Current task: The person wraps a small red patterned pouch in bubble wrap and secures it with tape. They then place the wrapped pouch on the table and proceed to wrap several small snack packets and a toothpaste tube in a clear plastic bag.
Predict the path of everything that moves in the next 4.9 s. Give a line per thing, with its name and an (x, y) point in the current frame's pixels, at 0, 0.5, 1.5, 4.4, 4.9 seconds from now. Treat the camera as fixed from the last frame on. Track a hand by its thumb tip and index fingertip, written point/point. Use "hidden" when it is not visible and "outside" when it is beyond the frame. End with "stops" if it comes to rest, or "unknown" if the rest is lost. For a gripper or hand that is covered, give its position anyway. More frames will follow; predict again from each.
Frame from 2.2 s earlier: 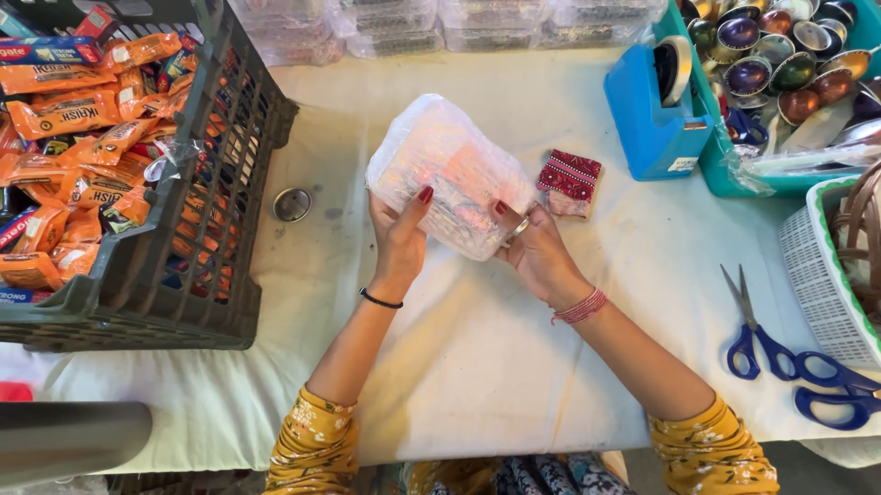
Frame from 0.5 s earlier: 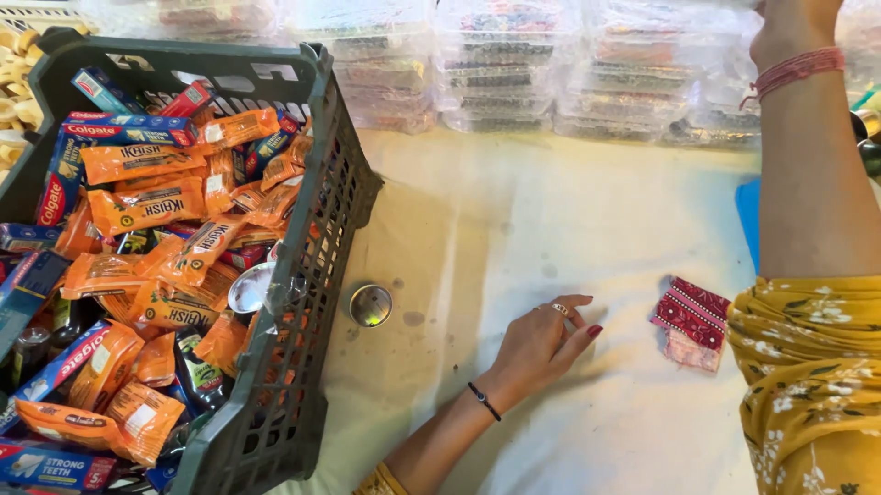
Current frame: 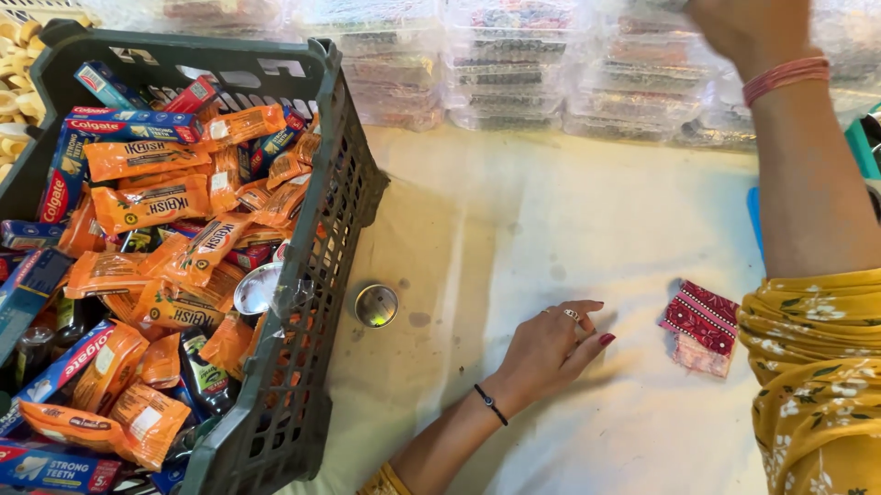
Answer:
left hand: (608, 341)/(592, 320) (609, 341)/(596, 312) (594, 356)/(587, 322) outside outside

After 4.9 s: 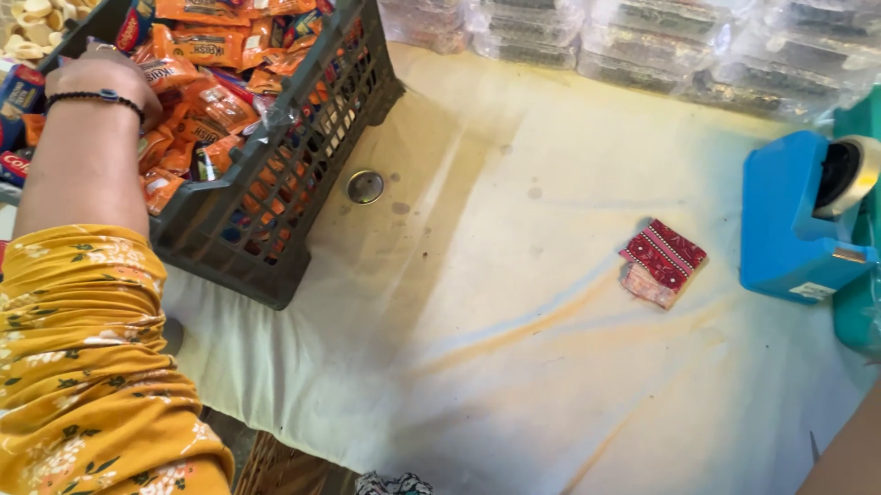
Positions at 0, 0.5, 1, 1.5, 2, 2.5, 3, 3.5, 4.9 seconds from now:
red patterned cloth: (661, 261) (661, 261) (721, 229) (703, 222) (637, 217) (658, 208) (618, 231) (641, 227) (687, 213)
small dark bottle with green label: hidden hidden (644, 224) (626, 207) (646, 229) (627, 245) (640, 242) (615, 247) (641, 243)
small Colgate toothpaste box: hidden hidden (593, 210) (558, 192) (523, 205) stops
orange Krish sachet: hidden hidden (599, 227) (552, 205) (507, 184) stops

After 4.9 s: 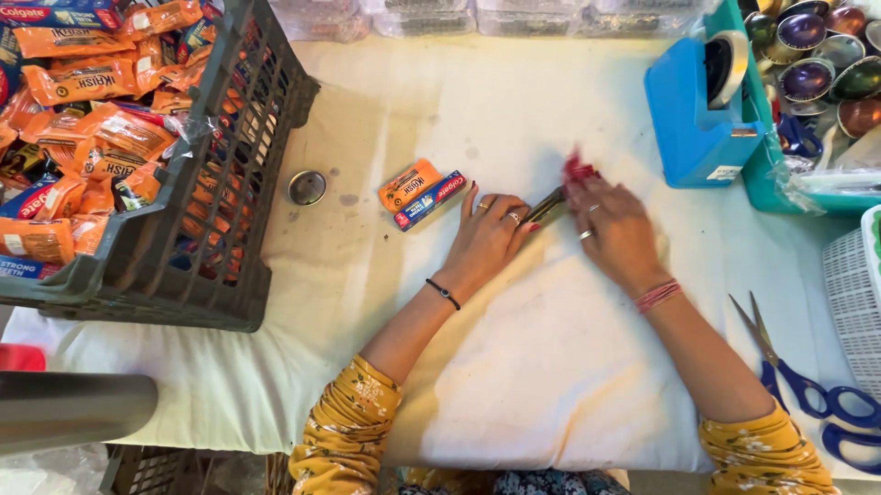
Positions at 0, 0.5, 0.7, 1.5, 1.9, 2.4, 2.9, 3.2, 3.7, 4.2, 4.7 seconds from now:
red patterned cloth: (578, 172) (564, 184) (560, 181) (537, 191) (528, 165) (560, 192) (544, 230) (548, 237) (579, 237) (532, 184) (559, 241)
small dark bottle with green label: (545, 208) (543, 219) (544, 214) (528, 218) (531, 202) (565, 232) (526, 219) (530, 232) (580, 218) (533, 206) (549, 218)
left hand: (532, 229)/(525, 214) (522, 223)/(525, 215) (523, 224)/(526, 212) (526, 226)/(523, 208) (510, 202)/(526, 203) (561, 255)/(560, 217) (564, 255)/(527, 176) (564, 276)/(545, 187) (553, 254)/(557, 206) (529, 223)/(513, 174) (511, 215)/(524, 201)
right hand: (582, 213)/(580, 196) (572, 215)/(565, 194) (569, 225)/(560, 201) (569, 227)/(556, 200) (542, 232)/(535, 195) (589, 198)/(586, 171) (554, 224)/(543, 226) (543, 232)/(525, 225) (589, 198)/(572, 200) (544, 231)/(536, 202) (573, 201)/(566, 201)

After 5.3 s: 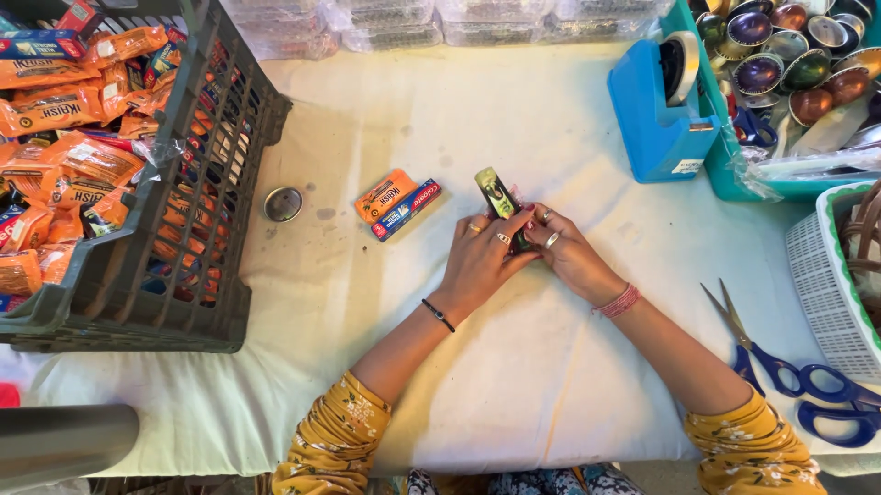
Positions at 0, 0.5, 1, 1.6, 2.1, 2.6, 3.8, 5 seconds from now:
red patterned cloth: (523, 234) (523, 233) (565, 221) (509, 240) (517, 241) (552, 233) (495, 237) (548, 227)
small dark bottle with green label: (500, 201) (504, 185) (553, 232) (510, 225) (510, 229) (538, 206) (488, 220) (532, 206)
left hand: (535, 256)/(529, 210) (526, 253)/(521, 200) (544, 271)/(547, 222) (535, 256)/(489, 175) (540, 269)/(500, 182) (517, 236)/(508, 191) (524, 251)/(471, 170) (515, 237)/(510, 195)
right hand: (530, 227)/(515, 213) (534, 222)/(523, 206) (588, 187)/(568, 189) (536, 216)/(511, 217) (526, 223)/(511, 218) (557, 200)/(544, 198) (530, 230)/(503, 219) (568, 189)/(540, 192)

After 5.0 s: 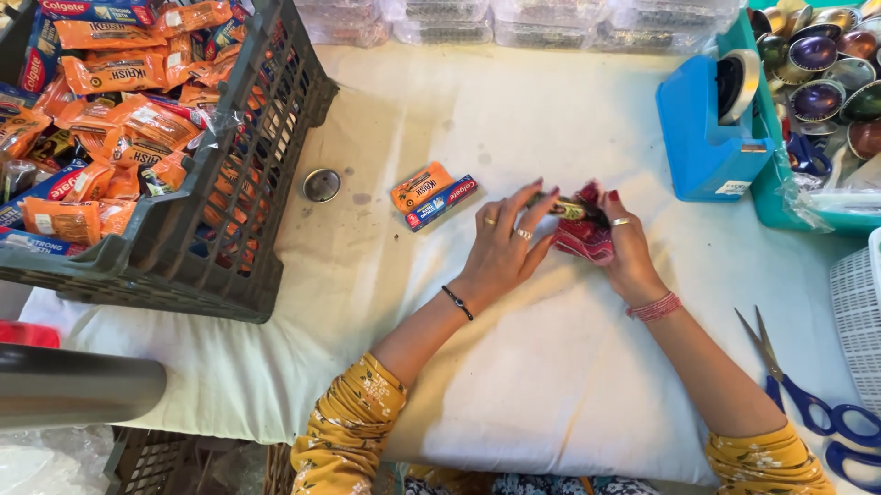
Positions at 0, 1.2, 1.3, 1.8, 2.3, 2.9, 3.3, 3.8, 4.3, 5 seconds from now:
red patterned cloth: (584, 234) (559, 229) (566, 223) (576, 213) (594, 213) (571, 216) (557, 216) (561, 215) (573, 207) (618, 217)
small dark bottle with green label: (575, 210) (541, 235) (546, 235) (347, 231) (380, 237) stops
small Colgate toothpaste box: (442, 202) (442, 202) (442, 202) (442, 202) (504, 199) (537, 232) (536, 233) (542, 228) (547, 224) (601, 260)
left hand: (552, 240)/(552, 197) (549, 249)/(536, 222) (551, 250)/(541, 220) (412, 169)/(391, 188) (497, 223)/(475, 204) (532, 253)/(533, 229) (531, 244)/(533, 222) (535, 244)/(540, 219) (533, 234)/(535, 218) (581, 309)/(603, 280)
right hand: (610, 197)/(579, 198) (558, 240)/(545, 231) (560, 236)/(549, 237) (602, 210)/(588, 200) (616, 210)/(618, 182) (559, 243)/(549, 208) (567, 234)/(560, 197) (570, 235)/(560, 208) (582, 224)/(576, 206) (632, 206)/(608, 218)

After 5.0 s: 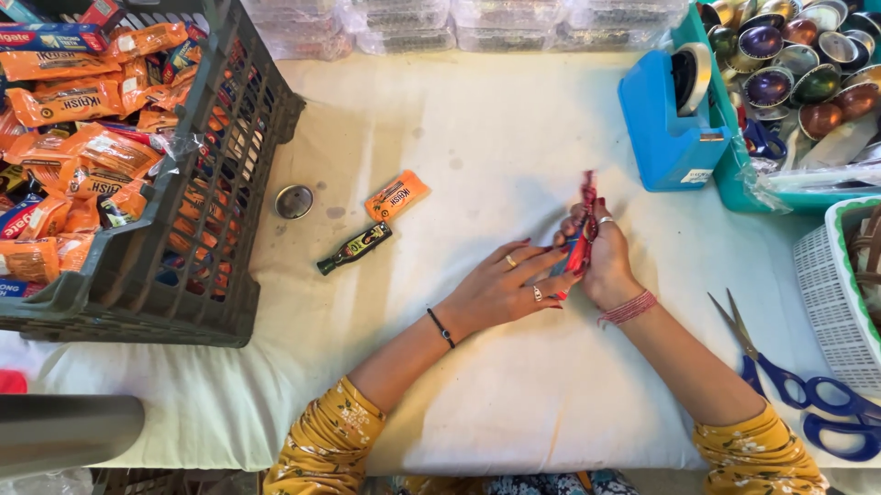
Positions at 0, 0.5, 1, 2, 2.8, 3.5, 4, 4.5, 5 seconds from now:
red patterned cloth: (589, 213) (532, 273) (533, 273) (535, 261) (535, 224) (546, 191) (521, 236) (551, 207) (529, 264)
small Colgate toothpaste box: (574, 256) (510, 250) (485, 224) (515, 250) (517, 236) (551, 229) (503, 243) (505, 232) (498, 233)
left hand: (558, 306)/(576, 276) (539, 292)/(531, 208) (515, 257)/(461, 183) (537, 286)/(515, 201) (522, 252)/(498, 210) (547, 289)/(557, 236) (534, 276)/(489, 189) (543, 274)/(488, 190) (534, 272)/(500, 197)
right hand: (601, 201)/(579, 214) (525, 242)/(506, 241) (517, 250)/(500, 244) (530, 241)/(512, 244) (543, 223)/(528, 226) (571, 207)/(539, 209) (524, 252)/(504, 249) (568, 217)/(554, 204) (531, 238)/(518, 229)

